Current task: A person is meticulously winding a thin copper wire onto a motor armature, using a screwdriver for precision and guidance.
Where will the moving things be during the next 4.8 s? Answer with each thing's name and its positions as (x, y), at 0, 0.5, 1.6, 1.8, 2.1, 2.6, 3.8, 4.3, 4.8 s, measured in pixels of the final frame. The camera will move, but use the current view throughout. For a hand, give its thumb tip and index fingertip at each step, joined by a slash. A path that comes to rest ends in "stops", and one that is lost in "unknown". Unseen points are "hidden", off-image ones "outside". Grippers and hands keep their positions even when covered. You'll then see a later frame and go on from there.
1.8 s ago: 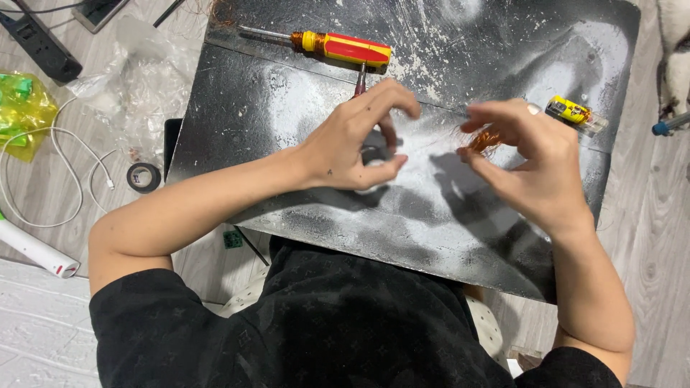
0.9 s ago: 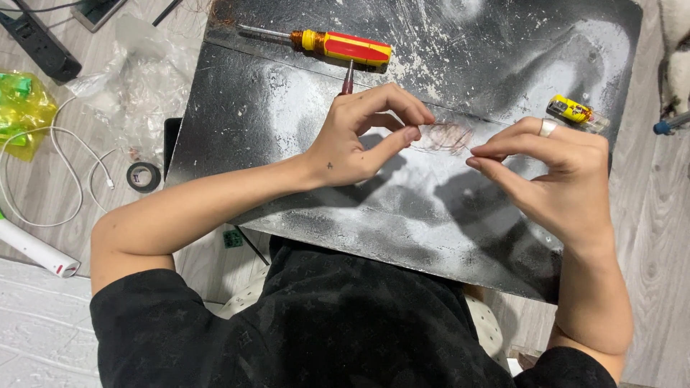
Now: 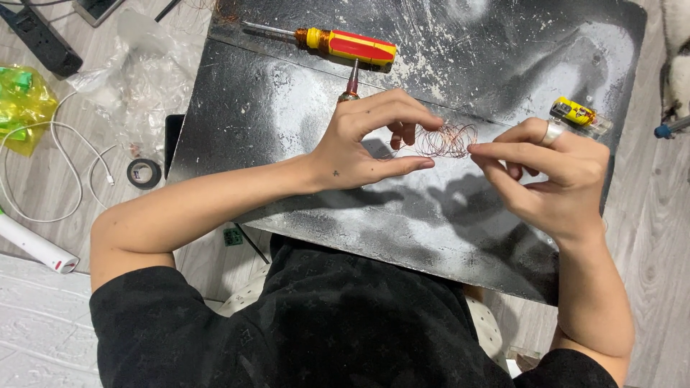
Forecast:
coil of thin copper wire: (446, 141) (448, 154) (450, 173) (449, 175) (443, 178) (446, 173) (449, 152) (474, 153) (479, 167)
left hand: (435, 164)/(440, 128) (434, 175)/(440, 138) (433, 202)/(430, 161) (425, 157)/(427, 152) (431, 160)/(421, 159) (421, 133)/(420, 141) (428, 166)/(432, 145) (417, 145)/(423, 136) (422, 168)/(422, 162)
right hand: (483, 149)/(472, 149) (454, 159)/(461, 152) (444, 167)/(447, 162) (443, 167)/(447, 160) (439, 170)/(433, 172) (456, 167)/(451, 164) (439, 210)/(460, 109) (453, 153)/(469, 141) (433, 163)/(450, 156)

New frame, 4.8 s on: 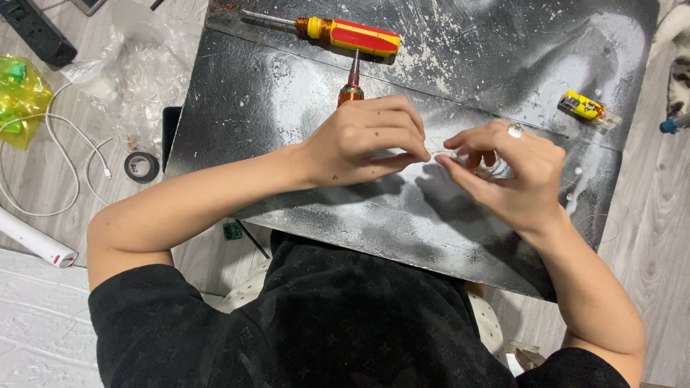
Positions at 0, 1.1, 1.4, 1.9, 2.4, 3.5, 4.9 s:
coil of thin copper wire: (485, 162) (490, 153) (491, 155) (494, 159) (479, 168) (473, 177) (481, 173)
left hand: (426, 163)/(426, 157) (420, 162)/(429, 149) (429, 169)/(439, 156) (430, 150)/(435, 135) (427, 134)/(431, 137) (424, 130)/(416, 132) (427, 146)/(422, 144)
right hand: (437, 157)/(455, 150) (449, 148)/(461, 138) (450, 146)/(462, 133) (452, 142)/(462, 136) (438, 165)/(451, 144) (430, 164)/(430, 163) (437, 157)/(430, 154)

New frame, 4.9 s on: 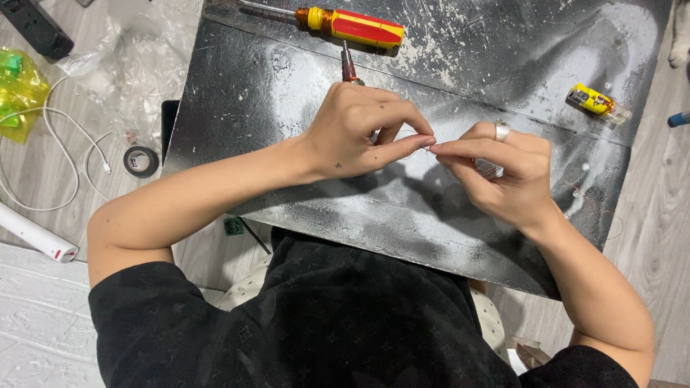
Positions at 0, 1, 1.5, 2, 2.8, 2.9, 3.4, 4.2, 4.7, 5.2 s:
coil of thin copper wire: (486, 167) (495, 159) (496, 159) (495, 152) (492, 133) (495, 129) (496, 130) (483, 153) (486, 147) (478, 147)
left hand: (431, 140)/(425, 138) (438, 148)/(436, 103) (432, 138)/(438, 137) (436, 141)/(434, 149) (427, 134)/(428, 136) (425, 125)/(427, 129) (425, 131)/(433, 135) (431, 151)/(431, 141) (431, 149)/(445, 130) (434, 145)/(436, 137)
right hand: (440, 151)/(434, 148) (460, 136)/(458, 137) (453, 142)/(453, 142) (453, 145)/(451, 148) (485, 159)/(485, 102) (506, 163)/(494, 102) (469, 157)/(485, 105) (435, 149)/(454, 142) (450, 148)/(466, 119) (463, 153)/(461, 120)

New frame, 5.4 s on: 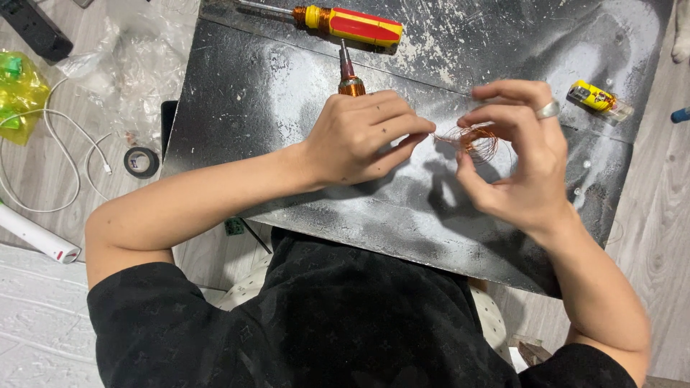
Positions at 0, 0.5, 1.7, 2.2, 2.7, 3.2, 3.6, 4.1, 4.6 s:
coil of thin copper wire: (479, 141) (479, 136) (455, 124) (462, 129) (456, 133) (498, 147) (511, 153) (519, 161) (493, 164)
left hand: (424, 139)/(430, 129) (422, 133)/(429, 107) (434, 145)/(424, 129) (432, 149)/(433, 119) (426, 131)/(426, 122) (402, 96)/(410, 99) (400, 99)/(440, 82) (363, 28)/(386, 30) (438, 170)/(455, 129)
right hand: (463, 143)/(474, 112) (475, 133)/(485, 114) (472, 135)/(486, 132) (482, 119)/(487, 125) (480, 129)/(484, 120) (464, 132)/(467, 120) (472, 118)/(470, 115) (478, 122)/(474, 121) (461, 129)/(459, 127)

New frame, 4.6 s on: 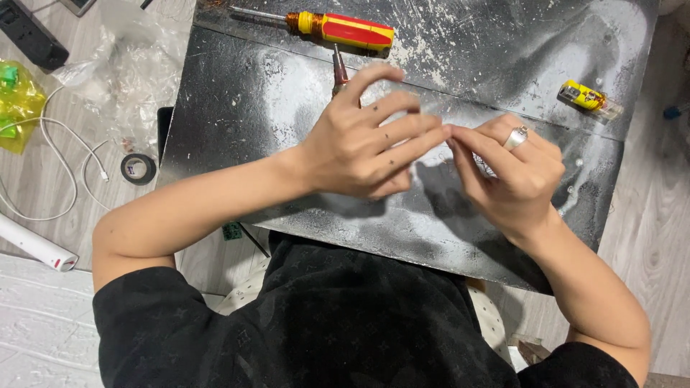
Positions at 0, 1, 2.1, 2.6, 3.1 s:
coil of thin copper wire: (485, 165) (488, 163) (508, 145) (558, 155) (571, 148)
left hand: (431, 172)/(447, 131) (391, 63)/(386, 87) unknown
right hand: (454, 131)/(452, 129) (457, 133)/(454, 131) (468, 125)/(466, 123) (559, 118)/(541, 120) (525, 107)/(509, 106)

